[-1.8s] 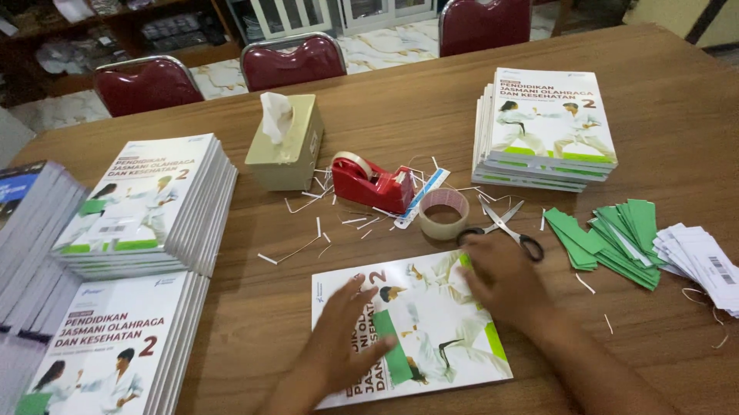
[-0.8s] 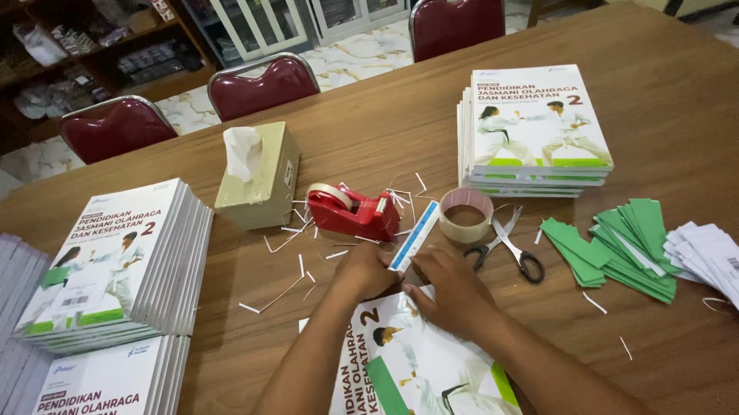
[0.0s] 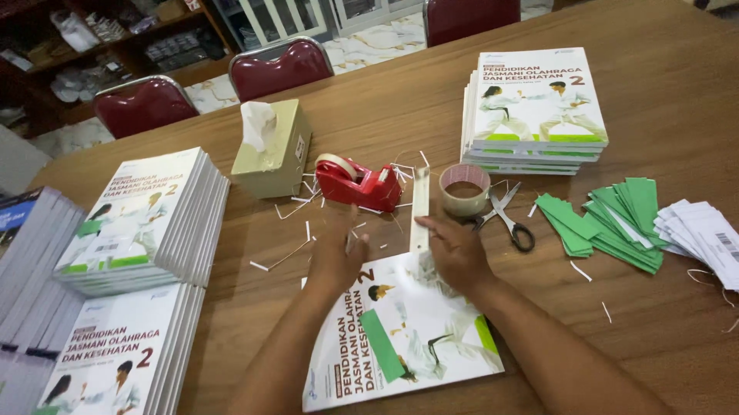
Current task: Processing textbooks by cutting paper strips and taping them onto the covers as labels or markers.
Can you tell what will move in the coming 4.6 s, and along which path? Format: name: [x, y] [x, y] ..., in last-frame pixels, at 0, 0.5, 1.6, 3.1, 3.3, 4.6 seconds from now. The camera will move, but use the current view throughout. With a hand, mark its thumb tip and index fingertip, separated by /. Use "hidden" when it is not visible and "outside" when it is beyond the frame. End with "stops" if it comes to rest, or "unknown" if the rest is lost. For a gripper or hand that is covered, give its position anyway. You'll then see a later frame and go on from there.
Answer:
green paper strip: [381, 345] [383, 345] [396, 381] [417, 405] [420, 409] [420, 412]
blue and white ruler: [420, 219] [439, 242] [453, 328] [466, 363] stops
left hand: [368, 241]/[356, 225] [385, 347]/[371, 304] [411, 394]/[400, 339] [408, 393]/[411, 351] stops
right hand: [433, 237]/[414, 224] [463, 286]/[455, 265] [490, 363]/[475, 326] [508, 385]/[487, 354] stops

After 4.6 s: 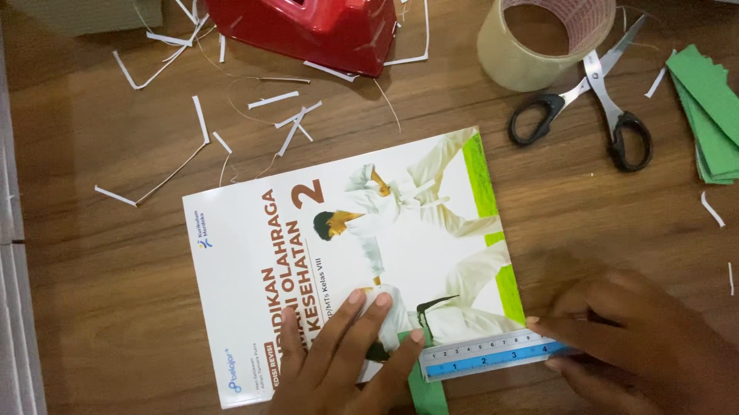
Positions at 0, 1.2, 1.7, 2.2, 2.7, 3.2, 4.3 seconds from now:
blue and white ruler: [503, 352] [495, 280] [466, 271] [431, 278] stops
left hand: [407, 383]/[420, 339] outside/[418, 336] outside/[413, 344] outside/[413, 343] outside/[413, 338] outside/[413, 336] outside/[411, 332]
right hand: [563, 371]/[532, 330] [577, 329]/[577, 300] [473, 366]/[450, 333] [456, 388]/[441, 349] stops

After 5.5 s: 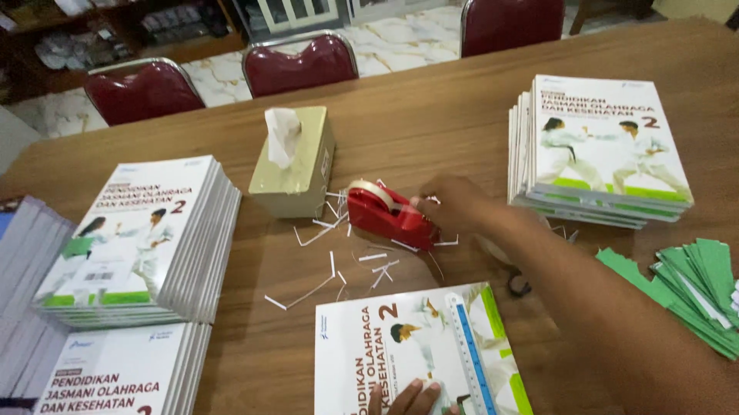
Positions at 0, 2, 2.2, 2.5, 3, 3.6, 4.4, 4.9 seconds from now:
blue and white ruler: [471, 357] [471, 357] [471, 357] [471, 357] [471, 357] [471, 357] [472, 342] [498, 304]
right hand: [420, 207]/[423, 207] [430, 204]/[429, 198] [431, 204]/[427, 197] [438, 208]/[430, 196] [433, 214]/[429, 191] [461, 281]/[458, 268] outside/[487, 412] outside

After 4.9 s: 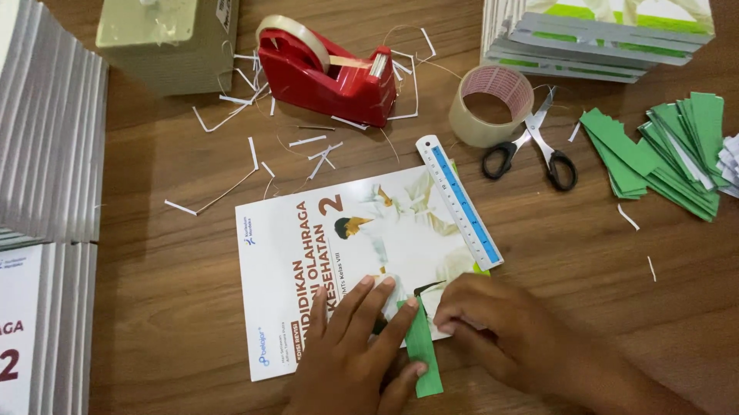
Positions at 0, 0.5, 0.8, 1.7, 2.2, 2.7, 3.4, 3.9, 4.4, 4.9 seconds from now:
green paper strip: [420, 346] [418, 344] [416, 346] [415, 345] [416, 343] [415, 339] [426, 363] [439, 383] stops
wide roll of clear packing tape: [491, 106] [491, 106] [491, 106] [491, 106] [491, 106] [491, 106] [491, 106] [492, 107] [481, 305] outside
left hand: [425, 365]/[415, 303] [424, 365]/[413, 302] [422, 365]/[412, 300] [422, 363]/[412, 300] [425, 362]/[412, 296] [425, 362]/[412, 299] [429, 383]/[405, 295] [398, 362]/[384, 292] outside/[377, 353] outside
right hand: [448, 332]/[443, 330] [442, 335]/[420, 287] [438, 344]/[415, 293] [435, 348]/[429, 341] [435, 335]/[419, 300] [429, 326]/[442, 292] [443, 289]/[454, 285] [494, 144]/[486, 114] [493, 365]/[488, 332] outside

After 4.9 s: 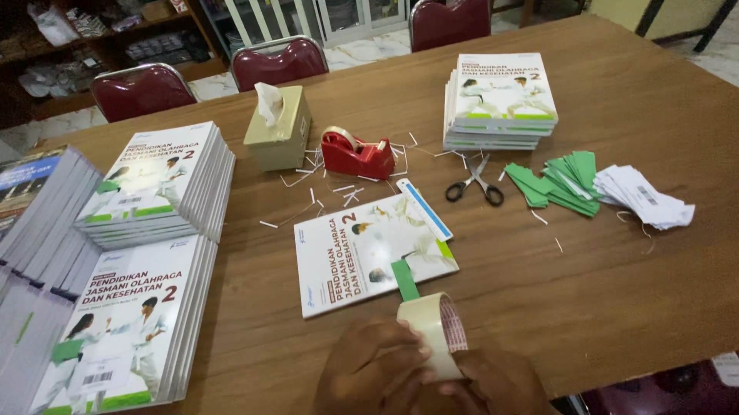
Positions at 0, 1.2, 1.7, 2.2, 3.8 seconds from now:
wide roll of clear packing tape: [433, 337] [434, 354] [430, 352] [420, 347] [433, 365]
left hand: [431, 370]/[426, 354] [402, 393]/[391, 392] [395, 384]/[386, 384] [400, 375]/[388, 385] [394, 354]/[394, 332]
right hand: [449, 388]/[449, 364] [438, 410]/[434, 403] [433, 405]/[432, 400] [422, 410]/[420, 387] outside/[438, 387]

